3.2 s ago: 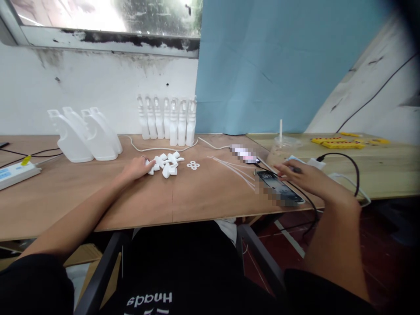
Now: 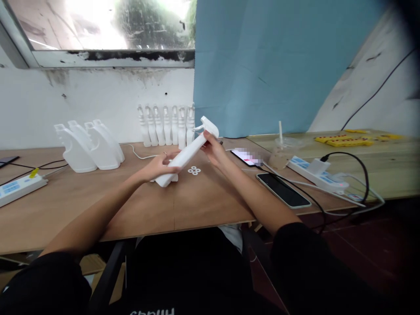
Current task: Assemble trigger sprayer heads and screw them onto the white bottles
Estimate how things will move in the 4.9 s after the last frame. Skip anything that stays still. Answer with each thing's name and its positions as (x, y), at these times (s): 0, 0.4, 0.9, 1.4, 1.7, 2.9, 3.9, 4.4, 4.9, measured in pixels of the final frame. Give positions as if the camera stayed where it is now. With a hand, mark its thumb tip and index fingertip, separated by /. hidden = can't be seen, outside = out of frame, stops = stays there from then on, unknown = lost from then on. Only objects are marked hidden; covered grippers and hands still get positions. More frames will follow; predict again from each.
white plastic bottle: (178, 163) (162, 170) (57, 155) (71, 153) (71, 151) (73, 155) stops
white trigger sprayer head: (209, 126) (209, 123) (230, 122) (222, 134) (219, 135) (215, 137) (180, 171) (174, 165) (181, 180)
thin clear dip tube: hidden hidden (209, 152) (209, 172) (208, 173) (212, 178) (220, 168) hidden hidden
dark pen-like pick tool: hidden hidden hidden hidden hidden hidden (197, 168) (205, 158) (212, 152)
left hand: (179, 168)/(182, 153) (157, 154)/(184, 169) (83, 166)/(69, 152) (93, 159)/(64, 155) (79, 157)/(59, 157) (120, 165)/(117, 173) (189, 175)/(187, 168) (180, 166)/(178, 163) (184, 167)/(186, 175)
right hand: (204, 131)/(201, 134) (207, 129)/(199, 127) (232, 124)/(227, 125) (224, 136)/(219, 138) (222, 138)/(217, 139) (216, 140)/(214, 142) (187, 171)/(187, 173) (194, 158)/(195, 162) (203, 147)/(199, 148)

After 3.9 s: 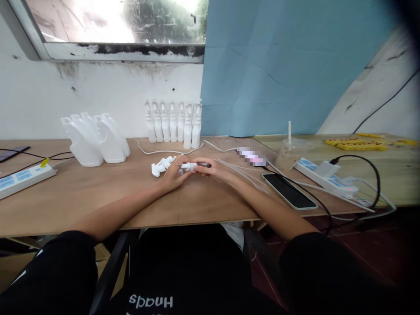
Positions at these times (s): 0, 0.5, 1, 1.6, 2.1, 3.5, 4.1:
white trigger sprayer head: (187, 166) (181, 161) (187, 176) (180, 172) (183, 172) (178, 169) (178, 166)
dark pen-like pick tool: (203, 164) (211, 155) (219, 150) (210, 169) (203, 176) (199, 177) (211, 166)
left hand: (195, 171)/(193, 164) (187, 162)/(184, 159) (190, 163)/(192, 171) (185, 159)/(184, 168) (188, 162)/(182, 168) (180, 157)/(181, 163) (181, 168)/(182, 164)
right hand: (194, 167)/(193, 169) (200, 155)/(201, 158) (211, 144)/(206, 145) (199, 166)/(196, 170) (193, 173)/(195, 179) (191, 174)/(185, 176) (203, 161)/(207, 170)

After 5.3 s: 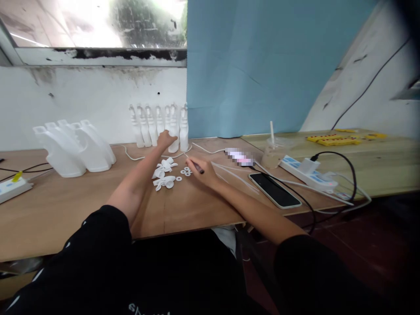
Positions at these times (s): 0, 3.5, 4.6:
white plastic bottle: (173, 136) (119, 156) (87, 155)
white trigger sprayer head: (173, 111) (195, 157) (194, 159)
dark pen-like pick tool: (196, 166) (207, 157) (205, 158)
left hand: (176, 139)/(169, 132) (125, 154)/(112, 146) (100, 151)/(79, 145)
right hand: (188, 162)/(186, 166) (193, 157)/(195, 151) (191, 159)/(194, 151)

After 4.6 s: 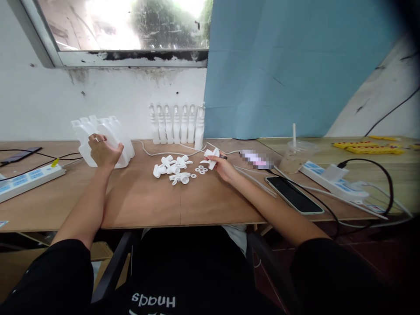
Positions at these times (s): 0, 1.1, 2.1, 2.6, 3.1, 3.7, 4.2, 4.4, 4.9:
white trigger sprayer head: (211, 157) (211, 157) (195, 166) (187, 170) (188, 177) (185, 175) (177, 171) (175, 172) (173, 174)
thin clear dip tube: (196, 153) (197, 153) (209, 152) (219, 146) (220, 160) (223, 161) hidden hidden hidden
dark pen-like pick tool: (222, 157) (222, 157) (203, 168) (209, 167) (201, 160) (199, 167) (222, 148) (225, 148) (210, 166)
left hand: (123, 145)/(106, 138) (124, 146)/(110, 140) (200, 186)/(196, 159) (187, 171)/(189, 163) (187, 174)/(190, 167) (194, 176)/(189, 171) (186, 166)/(181, 164) (179, 159)/(178, 165) (180, 163)/(176, 169)
right hand: (208, 157)/(210, 150) (208, 158)/(210, 151) (191, 176)/(201, 165) (199, 172)/(199, 164) (197, 176)/(194, 177) (195, 176)/(201, 181) (210, 162)/(213, 154) (210, 160)/(217, 140) (200, 165)/(194, 165)

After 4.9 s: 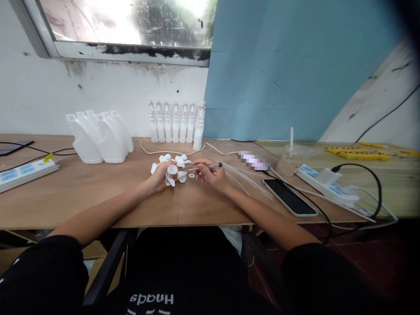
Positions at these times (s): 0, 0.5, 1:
dark pen-like pick tool: (210, 166) (203, 178) (204, 183)
right hand: (200, 165)/(193, 165) (191, 176)/(190, 178) (189, 173)/(195, 181)

